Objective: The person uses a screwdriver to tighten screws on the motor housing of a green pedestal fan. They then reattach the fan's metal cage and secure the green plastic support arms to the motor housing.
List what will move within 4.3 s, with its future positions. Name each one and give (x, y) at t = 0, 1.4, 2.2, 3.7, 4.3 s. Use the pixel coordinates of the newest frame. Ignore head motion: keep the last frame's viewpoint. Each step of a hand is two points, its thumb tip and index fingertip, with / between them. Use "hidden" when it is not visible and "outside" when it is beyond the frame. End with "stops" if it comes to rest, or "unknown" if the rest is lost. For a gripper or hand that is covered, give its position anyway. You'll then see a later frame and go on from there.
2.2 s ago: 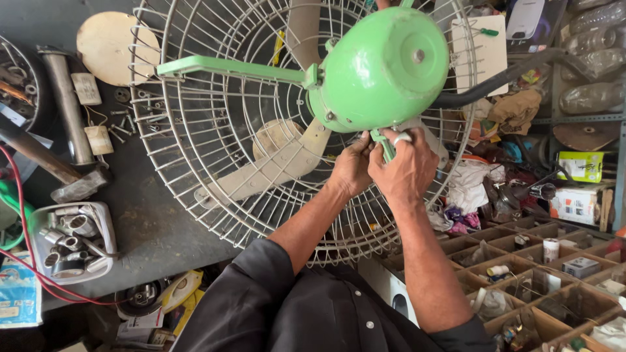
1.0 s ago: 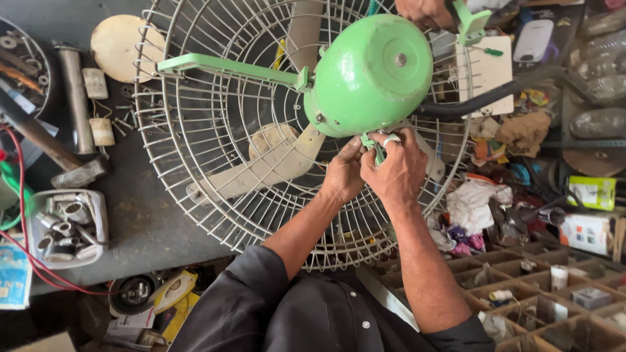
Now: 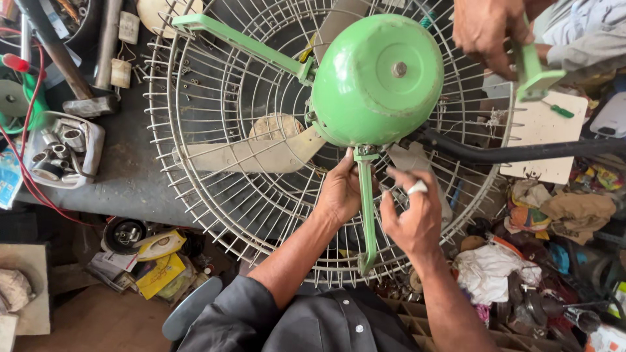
right hand: (389, 192)/(393, 171) (370, 173)/(360, 148) (371, 173)/(361, 147) (376, 173)/(356, 154) (377, 173)/(356, 151)

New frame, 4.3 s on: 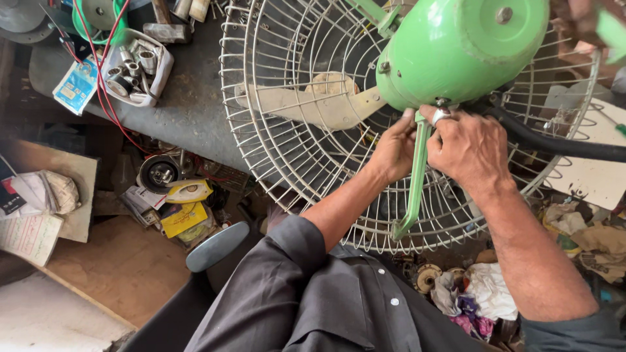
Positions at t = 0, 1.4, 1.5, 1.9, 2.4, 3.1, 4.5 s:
green support arm: (417, 178) (417, 176) (417, 176) (417, 176) (417, 176) (417, 176) (418, 115)
left hand: (406, 110)/(423, 119) (262, 61)/(273, 43) (203, 1)/outside outside outside (425, 105)/(427, 101) outside
right hand: (444, 132)/(427, 107) (487, 230)/(498, 214) (479, 259)/(488, 248) (433, 309)/(442, 300) (373, 179)/(388, 169) (417, 124)/(437, 122) (433, 109)/(435, 114)

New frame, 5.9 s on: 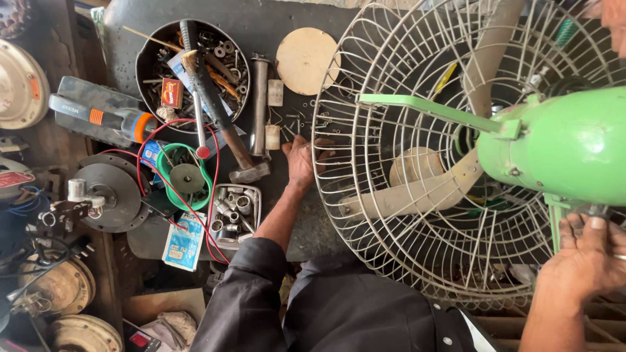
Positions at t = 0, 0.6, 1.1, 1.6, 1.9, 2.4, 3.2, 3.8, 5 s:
green fan with wire cage: (562, 147) (562, 147) (562, 147) (562, 147) (562, 147) (562, 147) (562, 147) (562, 147) outside
green support arm: (556, 225) (590, 239) stops
left hand: (332, 153)/(328, 144) (363, 189)/(365, 185) (587, 227)/(599, 224) (621, 234)/(616, 214) (593, 224)/(595, 214) (453, 140)/(459, 137) (311, 112)/(311, 108) (319, 192)/(321, 168) (402, 142)/(414, 127)
right hand: (596, 222)/(601, 222) (604, 253)/(613, 226) (589, 237)/(613, 226) (605, 228)/(621, 229) (603, 224)/(619, 227) (589, 215)/(607, 209) (579, 221)/(593, 220) (423, 223)/(447, 191) (453, 238)/(462, 214)

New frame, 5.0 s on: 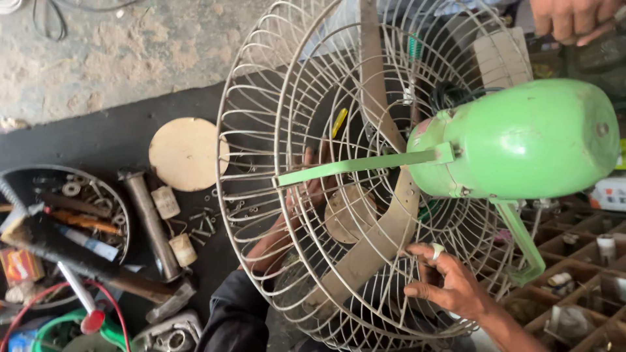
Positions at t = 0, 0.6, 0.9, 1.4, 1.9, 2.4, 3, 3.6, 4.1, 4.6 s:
green fan with wire cage: (514, 142) (489, 152) (528, 166) (510, 153) stops
yellow screwdriver: (337, 125) (248, 297) (365, 351) (559, 287) (564, 256) (573, 265) (534, 257) (521, 244) (530, 245) (528, 247)
left hand: (324, 186)/(329, 168) (234, 332)/(237, 314) outside (538, 242)/(597, 214) (532, 220)/(586, 197) (528, 220)/(581, 198) (531, 223)/(592, 204) (529, 220)/(593, 205) (526, 219)/(585, 201) (522, 219)/(582, 203)
right hand: (408, 288)/(406, 251) (376, 287)/(379, 242) outside/(435, 289) (545, 288)/(543, 268) (548, 265)/(564, 250) (552, 265)/(565, 251) (523, 252)/(518, 246) (510, 251)/(506, 246) (522, 249)/(514, 247) (518, 253)/(511, 246)

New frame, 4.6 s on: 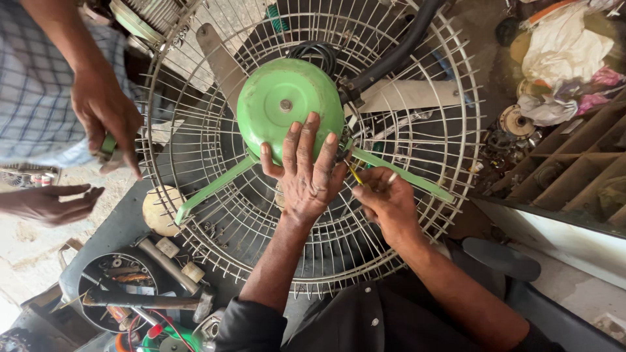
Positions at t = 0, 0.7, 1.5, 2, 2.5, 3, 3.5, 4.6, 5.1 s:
yellow screwdriver: (358, 179) (359, 179) (357, 173) (358, 175) (359, 174) (358, 176) (364, 179) (380, 198) (361, 224)
small round metal cap: hidden hidden hidden hidden hidden hidden hidden (356, 198) (337, 224)
left hand: (350, 155)/(333, 133) (351, 152)/(334, 133) (351, 152)/(336, 134) (351, 151)/(337, 136) (351, 151)/(338, 137) (348, 150)/(336, 137) (350, 154)/(336, 135) (354, 204)/(351, 203) (340, 239)/(335, 232)
right hand: (359, 187)/(360, 180) (360, 181)/(360, 181) (364, 177)/(362, 173) (360, 184)/(360, 179) (367, 172)/(364, 172) (365, 176)/(363, 175) (368, 176)/(366, 179) (365, 187)/(355, 181) (352, 205)/(340, 207)

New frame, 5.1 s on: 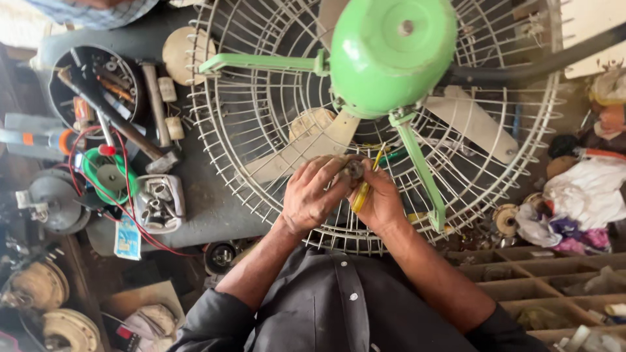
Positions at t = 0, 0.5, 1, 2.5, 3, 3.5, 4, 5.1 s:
yellow screwdriver: (364, 190) (332, 172) (362, 178) (413, 151) (411, 149) (401, 146) (394, 146) (408, 149)
small round metal cap: (354, 170) (304, 163) (326, 151) (237, 125) (238, 124) (242, 125) (245, 124) (248, 130)
left hand: (346, 185)/(349, 175) (300, 162)/(310, 161) (320, 149)/(333, 158) (233, 125)/(238, 129) (235, 126)/(240, 131) (236, 126)/(242, 130) (240, 127)/(247, 128) (242, 131)/(247, 136)
right hand: (370, 169)/(358, 163) (322, 178)/(322, 178) (338, 170)/(344, 164) (399, 122)/(404, 121) (399, 120)/(400, 120) (406, 118)/(394, 123) (411, 118)/(392, 124) (397, 120)/(399, 123)

